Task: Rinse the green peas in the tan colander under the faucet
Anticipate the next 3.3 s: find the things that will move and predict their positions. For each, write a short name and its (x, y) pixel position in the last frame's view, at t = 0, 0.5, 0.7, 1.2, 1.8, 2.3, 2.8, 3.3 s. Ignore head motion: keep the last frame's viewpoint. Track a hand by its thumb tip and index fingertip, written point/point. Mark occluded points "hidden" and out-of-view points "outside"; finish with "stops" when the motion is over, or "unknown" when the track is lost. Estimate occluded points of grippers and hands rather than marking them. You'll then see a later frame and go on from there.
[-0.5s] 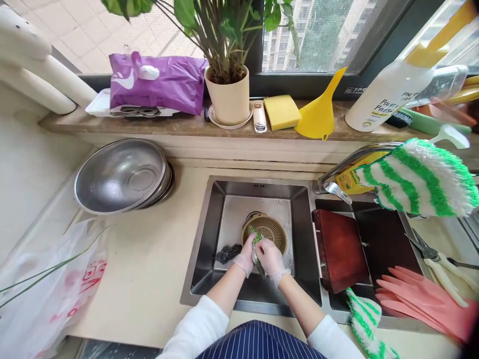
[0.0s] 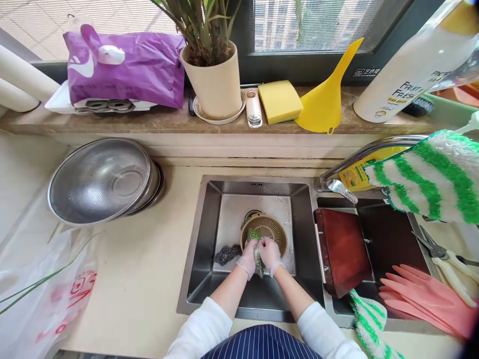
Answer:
clear plastic pea container: (257, 253) (268, 253) (274, 256) (277, 256) (300, 272) (308, 274) (322, 272) (318, 263)
green peas: (257, 248) (263, 247) (265, 248) (260, 242) (262, 260) (266, 264) (270, 262) (271, 250)
left hand: (261, 235)/(264, 240) (256, 246)/(254, 252) (260, 246)/(257, 255) (260, 250)/(256, 256) (254, 257)/(253, 266) (261, 256)/(258, 261) (264, 253)/(260, 256) (263, 245)/(259, 247)
right hand: (262, 243)/(258, 248) (261, 243)/(259, 248) (261, 245)/(258, 248) (261, 240)/(258, 242) (269, 231)/(271, 234) (272, 260)/(260, 252) (271, 258)/(272, 263) (263, 286)/(268, 260)

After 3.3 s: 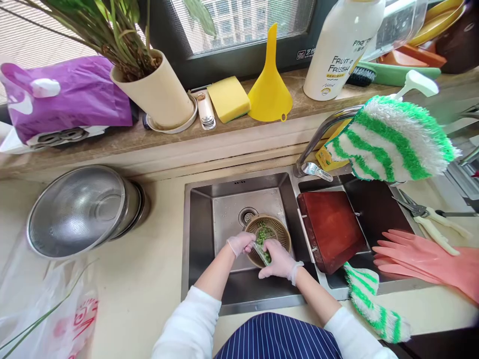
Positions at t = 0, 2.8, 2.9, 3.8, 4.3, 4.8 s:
green peas: (263, 242) (272, 240) stops
left hand: (256, 239)/(251, 243) (248, 244)/(250, 243) (248, 244)/(250, 245) (244, 249)/(243, 237) (244, 255)/(245, 239) (246, 267)/(248, 250)
right hand: (261, 278)/(264, 253) (258, 239)/(256, 246) (259, 240)/(256, 247) (252, 248)/(251, 249) (255, 245)/(254, 240) (259, 233)/(263, 229)

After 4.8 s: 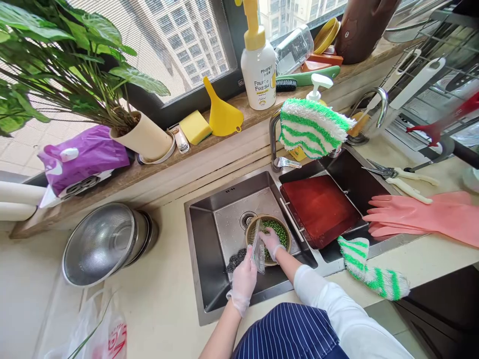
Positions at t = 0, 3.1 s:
clear plastic pea container: (258, 246) (250, 252)
left hand: (248, 263)/(249, 248) (239, 259)/(241, 258)
right hand: (259, 232)/(263, 228) (270, 252)/(272, 251)

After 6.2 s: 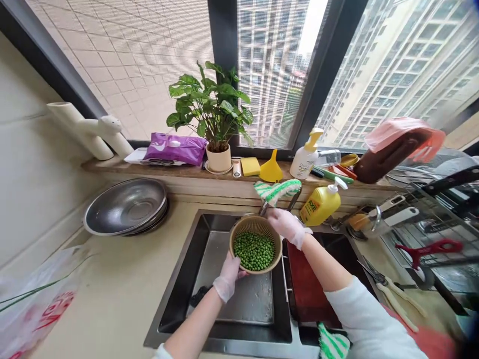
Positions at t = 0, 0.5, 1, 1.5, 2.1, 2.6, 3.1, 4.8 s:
tan plastic colander: (255, 244) (259, 230) (256, 227) (258, 242) (256, 243) (256, 246) (254, 247) (248, 260)
green peas: (254, 250) (257, 236) (254, 233) (253, 247) (255, 245) (254, 247) (252, 247) (248, 262)
left hand: (242, 256)/(235, 248) (246, 242)/(242, 234) (245, 238)/(238, 230) (244, 245)/(238, 236) (241, 251)/(237, 243) (240, 258)/(234, 246) (239, 258)/(231, 244) unknown
right hand: (272, 220)/(271, 222) (297, 222)/(288, 214) (279, 238)/(270, 233) (259, 248)/(252, 234) (254, 269)/(247, 251) (250, 272)/(244, 258) (248, 269)/(245, 262) (262, 266)/(266, 262)

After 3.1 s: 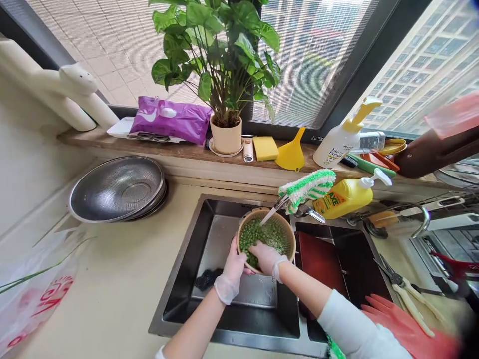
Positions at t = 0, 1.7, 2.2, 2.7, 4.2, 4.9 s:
tan plastic colander: (266, 240) (256, 248) (258, 247) (258, 245) (258, 211) (270, 209)
green peas: (263, 240) (256, 249) (258, 250) (257, 243) (256, 211) (268, 217)
right hand: (259, 262)/(255, 254) (271, 255)/(274, 250) (274, 265)/(273, 263) (270, 263)/(272, 261) unknown

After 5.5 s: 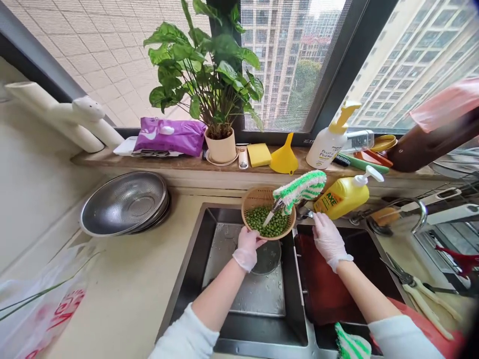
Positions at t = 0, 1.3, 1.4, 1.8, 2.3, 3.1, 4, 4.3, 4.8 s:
tan plastic colander: (268, 212) (212, 285) (213, 285) (218, 289) (218, 299) (217, 296) (114, 327) (112, 312) (112, 312)
gray-green plastic basin: (264, 256) (257, 255) (258, 256) (258, 254) (258, 250) (245, 294) hidden hidden (152, 321)
green peas: (266, 221) (213, 289) (213, 290) (219, 298) (219, 310) (214, 311) (108, 344) (115, 335) (115, 335)
left hand: (261, 232)/(257, 225) (196, 316)/(190, 311) (194, 317)/(189, 313) (194, 338)/(191, 329) outside/(184, 346) outside/(174, 341) outside (96, 351)/(99, 345) (306, 277)/(301, 281)
right hand: (315, 228)/(311, 216) (273, 264)/(271, 271) (274, 266)/(273, 273) (280, 268)/(279, 272) (290, 268)/(286, 266) (255, 312)/(256, 315) outside/(147, 358) (212, 342)/(219, 342) outside

